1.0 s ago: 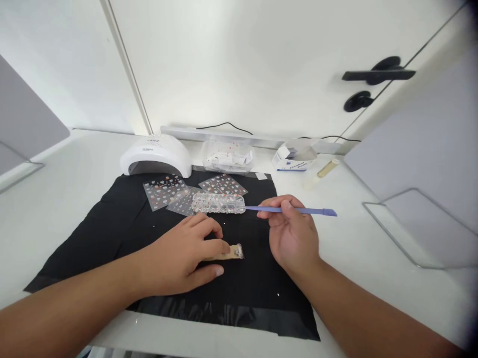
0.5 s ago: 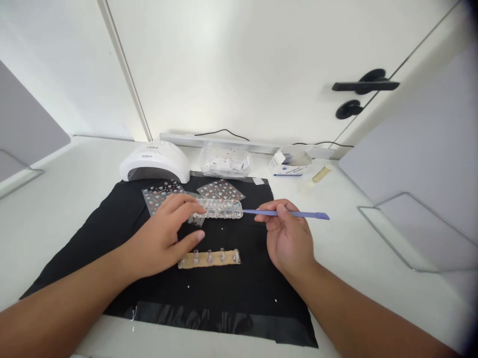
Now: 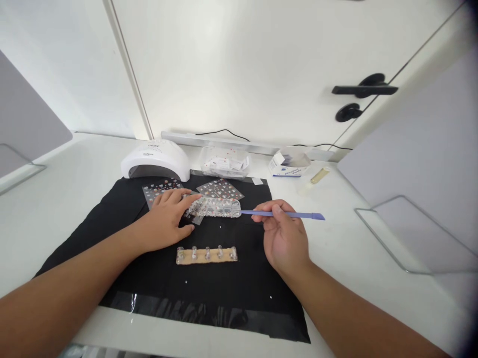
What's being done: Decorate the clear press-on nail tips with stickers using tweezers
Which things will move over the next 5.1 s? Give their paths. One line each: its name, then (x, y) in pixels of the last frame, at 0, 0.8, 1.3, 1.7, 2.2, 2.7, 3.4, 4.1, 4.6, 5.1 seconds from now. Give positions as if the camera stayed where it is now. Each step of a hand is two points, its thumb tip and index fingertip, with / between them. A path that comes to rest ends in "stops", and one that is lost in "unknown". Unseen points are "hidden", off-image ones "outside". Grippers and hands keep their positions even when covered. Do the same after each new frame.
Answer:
purple tweezers: (281, 214) (280, 215) (283, 216) (281, 219) (288, 223) (285, 238) (294, 209) (294, 198) (287, 200) (286, 205)
sticker sheet with small metallic designs: (194, 214) (178, 207) (176, 204) (187, 202) (201, 208) (214, 218) (241, 200) (252, 198) stops
left hand: (190, 224)/(200, 196) (181, 209)/(182, 212) (181, 201)/(186, 204) (177, 203)/(191, 203) (175, 213)/(202, 209) (184, 238)/(214, 216) (185, 220)/(204, 204) (186, 214)/(195, 210) (188, 217)/(196, 212) (184, 202)/(191, 183)
right hand: (271, 201)/(265, 209) (271, 203)/(265, 211) (272, 203)/(265, 212) (273, 206)/(265, 216) (286, 208)/(275, 218) (292, 225)/(273, 236) (281, 195)/(272, 201) (277, 188)/(270, 191) (273, 190)/(264, 195) (269, 194)/(261, 196)

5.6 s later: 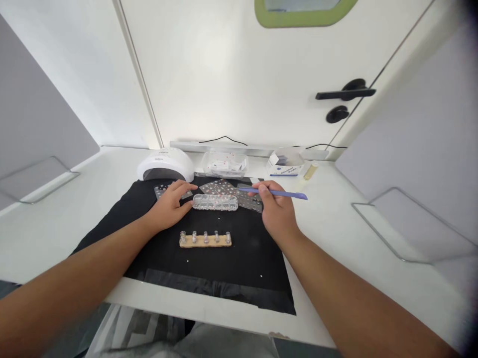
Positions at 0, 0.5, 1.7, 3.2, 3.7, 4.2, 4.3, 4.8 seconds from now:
purple tweezers: (272, 192) (270, 192) (270, 197) (262, 208) (258, 209) (254, 219) (253, 221) (252, 223)
sticker sheet with white and red cartoon designs: (220, 188) (224, 190) (205, 203) (211, 215) (209, 212) (206, 225) stops
left hand: (192, 200)/(197, 189) (220, 199)/(220, 187) (189, 197)/(201, 199) (183, 221)/(206, 208) (185, 218)/(206, 207) (201, 217)/(210, 203) (202, 217)/(209, 207) (203, 220)/(211, 212)
right hand: (259, 184)/(252, 188) (260, 184)/(253, 186) (264, 187)/(252, 189) (266, 203)/(247, 203) (260, 206)/(241, 205) (254, 220)/(233, 217) (251, 224)/(231, 219) (250, 227)/(228, 222)

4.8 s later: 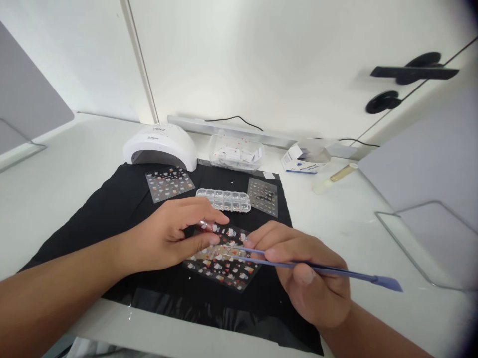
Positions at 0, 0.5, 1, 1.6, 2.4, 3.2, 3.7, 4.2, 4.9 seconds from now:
purple tweezers: (312, 267) (315, 267) (316, 264) (316, 267) (313, 268) (314, 268) (312, 267) (315, 271) (324, 280)
sticker sheet with white and red cartoon designs: (224, 255) (226, 257) (229, 259) (227, 258) (227, 259) (227, 261) (227, 261) (230, 261) (233, 263)
left hand: (216, 236)/(228, 225) (215, 237)/(225, 234) (215, 238)/(225, 241) (217, 241)/(223, 245) (217, 243)/(223, 247) (217, 242)/(224, 246) (216, 244)/(225, 248) (217, 247)/(226, 251) (217, 253)/(228, 256)
right hand: (301, 269)/(267, 257) (306, 262)/(275, 254) (303, 255)/(276, 253) (298, 261)/(271, 252) (299, 262)/(272, 256) (300, 261)/(272, 255) (302, 261)/(271, 258) (306, 265)/(272, 262) (315, 282)/(278, 272)

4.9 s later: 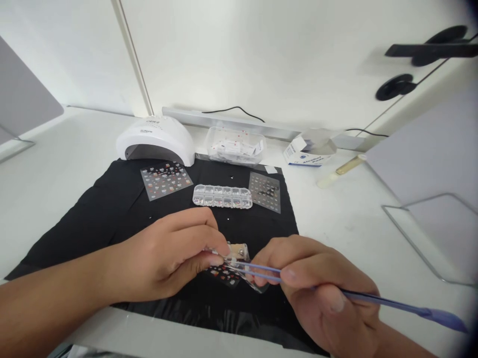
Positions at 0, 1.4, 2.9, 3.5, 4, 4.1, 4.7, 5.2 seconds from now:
purple tweezers: (341, 293) (323, 290) (318, 281) (327, 253) (295, 225) (294, 224) (290, 218) (288, 219)
sticker sheet with white and red cartoon designs: (233, 268) (235, 274) (236, 269) (204, 226) (194, 203) stops
wooden holder strip with clear nail tips: (235, 251) (235, 251) (235, 251) (235, 251) (235, 251) (235, 251) (220, 249) (233, 250)
left hand: (215, 256)/(227, 259) (213, 263)/(226, 271) (216, 267)/(227, 267) (198, 194)/(196, 190) (198, 200)/(202, 194) (209, 225)/(213, 223) (222, 254)/(220, 251) (228, 245)/(222, 251)
right hand: (327, 293)/(285, 282) (331, 303)/(286, 284) (315, 281)/(284, 272) (317, 237)/(298, 242) (276, 218)/(267, 227) (274, 216)/(266, 226) (270, 214)/(266, 219) (269, 213)/(265, 220)

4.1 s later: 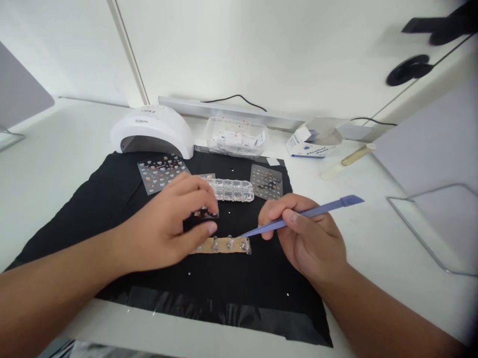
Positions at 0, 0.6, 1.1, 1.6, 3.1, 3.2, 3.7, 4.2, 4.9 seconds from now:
purple tweezers: (300, 217) (296, 210) (293, 212) (294, 211) (287, 207) (287, 207) (283, 216) (279, 216) (277, 216)
wooden holder strip with clear nail tips: (216, 245) (222, 244) (235, 244) (235, 244) (222, 243) (223, 243) (217, 245) (218, 244) (222, 245)
left hand: (210, 219)/(214, 217) (224, 248)/(221, 245) (230, 239)/(224, 245) (229, 236)/(225, 242) (216, 251)/(227, 232) (211, 247)/(225, 236) (211, 253)/(219, 239) (224, 248)/(223, 244) (222, 244)/(215, 250)
right hand: (279, 208)/(270, 219) (273, 206)/(270, 212) (273, 206)/(269, 213) (274, 205)/(270, 212) (271, 201)/(268, 207) (271, 201)/(268, 207) (263, 213)/(259, 219) (260, 210)/(258, 217) (258, 211)/(256, 219)

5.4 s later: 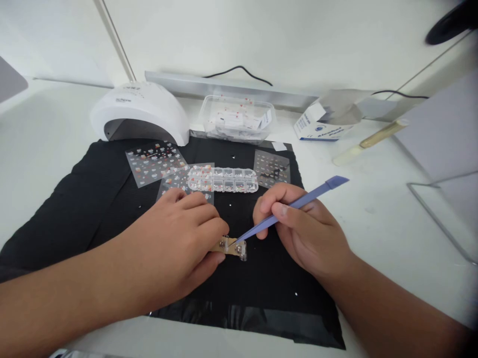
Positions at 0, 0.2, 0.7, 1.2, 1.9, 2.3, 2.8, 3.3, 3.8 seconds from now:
purple tweezers: (288, 211) (287, 212) (287, 212) (286, 211) (288, 210) (289, 210) (302, 203) (311, 200) (313, 197)
wooden holder strip with clear nail tips: (221, 245) (222, 244) (222, 245) (222, 246) (239, 249) stops
left hand: (222, 244)/(213, 249) (221, 242)/(213, 248) (223, 243)/(214, 248) (221, 245)/(214, 248) (223, 255)/(229, 255) (222, 254)/(233, 256) (224, 249)/(224, 255) (226, 253)/(231, 254) (227, 250)/(225, 258)
right hand: (268, 204)/(265, 212) (266, 204)/(264, 213) (265, 203)/(261, 214) (265, 204)/(262, 214) (263, 205)/(261, 215) (265, 204)/(262, 214) (282, 194)/(278, 204) (294, 188)/(288, 196) (292, 184)/(287, 193)

